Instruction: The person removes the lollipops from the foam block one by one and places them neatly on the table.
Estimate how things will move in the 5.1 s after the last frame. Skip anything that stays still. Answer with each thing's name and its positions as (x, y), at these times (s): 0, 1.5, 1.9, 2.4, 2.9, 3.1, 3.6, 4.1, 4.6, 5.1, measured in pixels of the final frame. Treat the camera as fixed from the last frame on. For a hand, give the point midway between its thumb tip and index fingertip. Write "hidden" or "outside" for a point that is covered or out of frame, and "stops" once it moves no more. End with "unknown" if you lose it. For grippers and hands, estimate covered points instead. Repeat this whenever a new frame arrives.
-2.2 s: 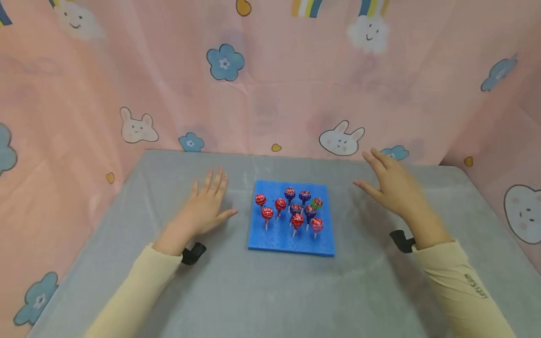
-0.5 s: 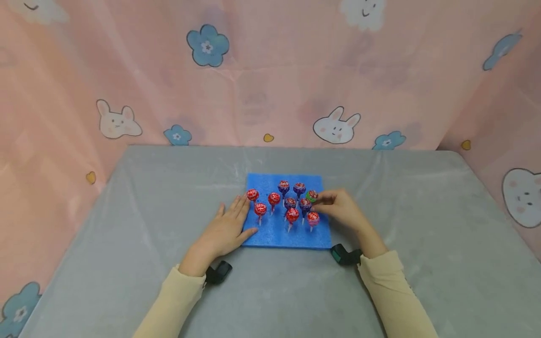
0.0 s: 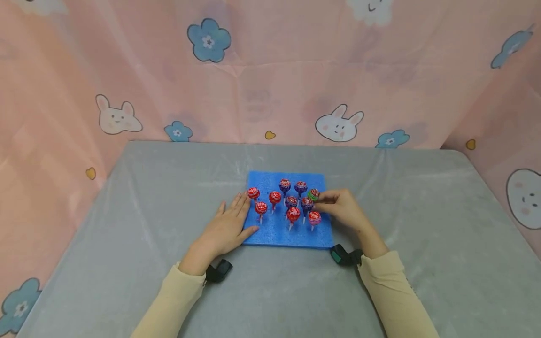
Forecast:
green lollipop: (314, 196) (314, 194) (314, 193) (326, 184) (342, 185) (341, 188) (337, 192) stops
right hand: (321, 206) (320, 204) (319, 203) (329, 196) (345, 196) (346, 198) (344, 202) (348, 202) (344, 198) (329, 210)

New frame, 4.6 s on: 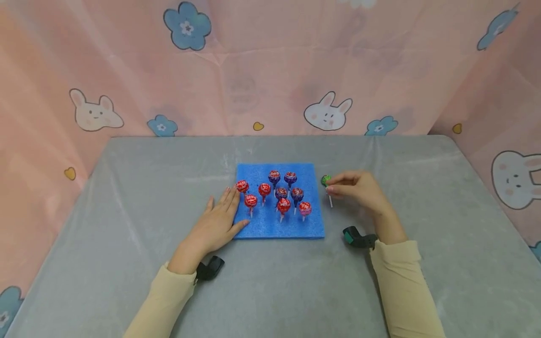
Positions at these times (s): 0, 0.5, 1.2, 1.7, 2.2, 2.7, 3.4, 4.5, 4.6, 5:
pink lollipop: (305, 209) (305, 209) (306, 209) (305, 210) (305, 208) (305, 207) (316, 191) (338, 178) stops
right hand: (334, 187) (320, 200) (313, 212) (313, 215) (312, 214) (313, 213) (321, 201) (344, 190) stops

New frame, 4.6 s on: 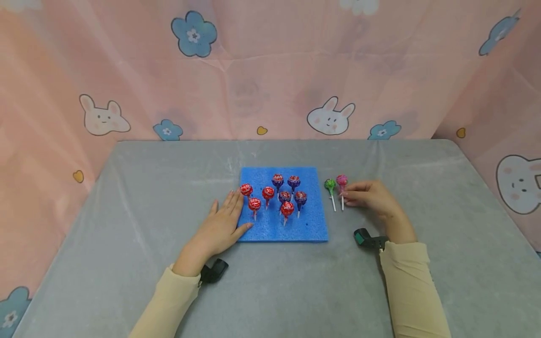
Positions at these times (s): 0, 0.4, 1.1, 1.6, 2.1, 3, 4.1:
right hand: (348, 194) (350, 194) (349, 194) (349, 194) (348, 196) (332, 187) (311, 207)

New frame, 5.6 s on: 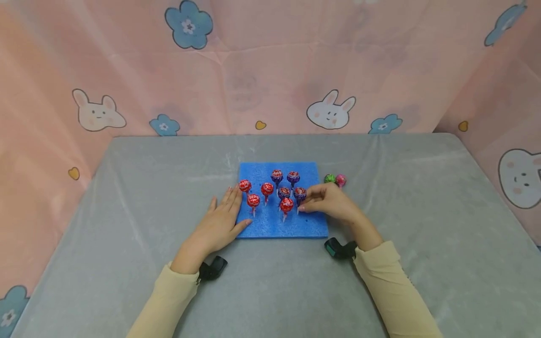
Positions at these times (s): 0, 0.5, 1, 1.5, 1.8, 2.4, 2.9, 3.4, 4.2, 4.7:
purple lollipop: (300, 194) (300, 194) (300, 195) (301, 195) (303, 192) (309, 186) (315, 181) (325, 177) (349, 173) (352, 176)
right hand: (309, 207) (309, 207) (308, 207) (309, 207) (310, 204) (313, 198) (319, 195) (328, 189) (350, 185) (356, 188)

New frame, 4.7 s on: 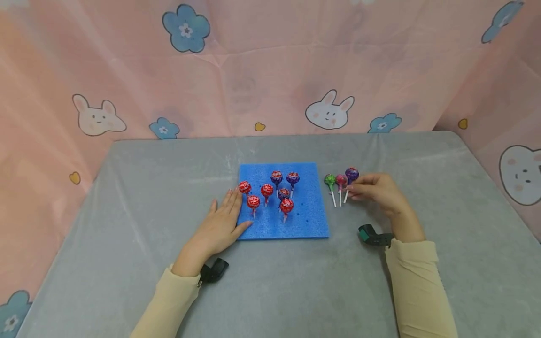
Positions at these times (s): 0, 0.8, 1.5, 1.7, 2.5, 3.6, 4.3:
right hand: (356, 188) (357, 192) (359, 191) (358, 191) (361, 189) (325, 183) (313, 185)

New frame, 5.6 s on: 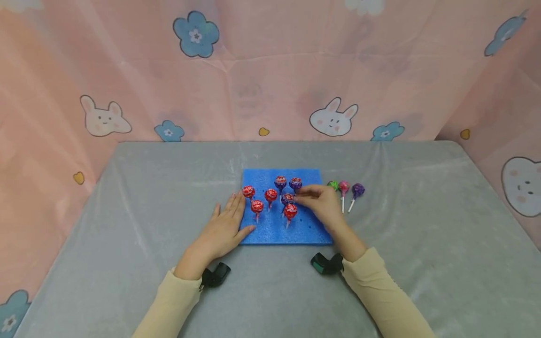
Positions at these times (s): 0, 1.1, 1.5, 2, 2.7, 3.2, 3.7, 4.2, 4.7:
purple lollipop: (296, 185) (299, 185) (301, 184) (314, 180) (338, 174) (357, 176) (367, 179) (371, 183) (373, 189)
right hand: (303, 195) (305, 196) (306, 195) (315, 192) (338, 188) (356, 191) (368, 192) (373, 196) (374, 201)

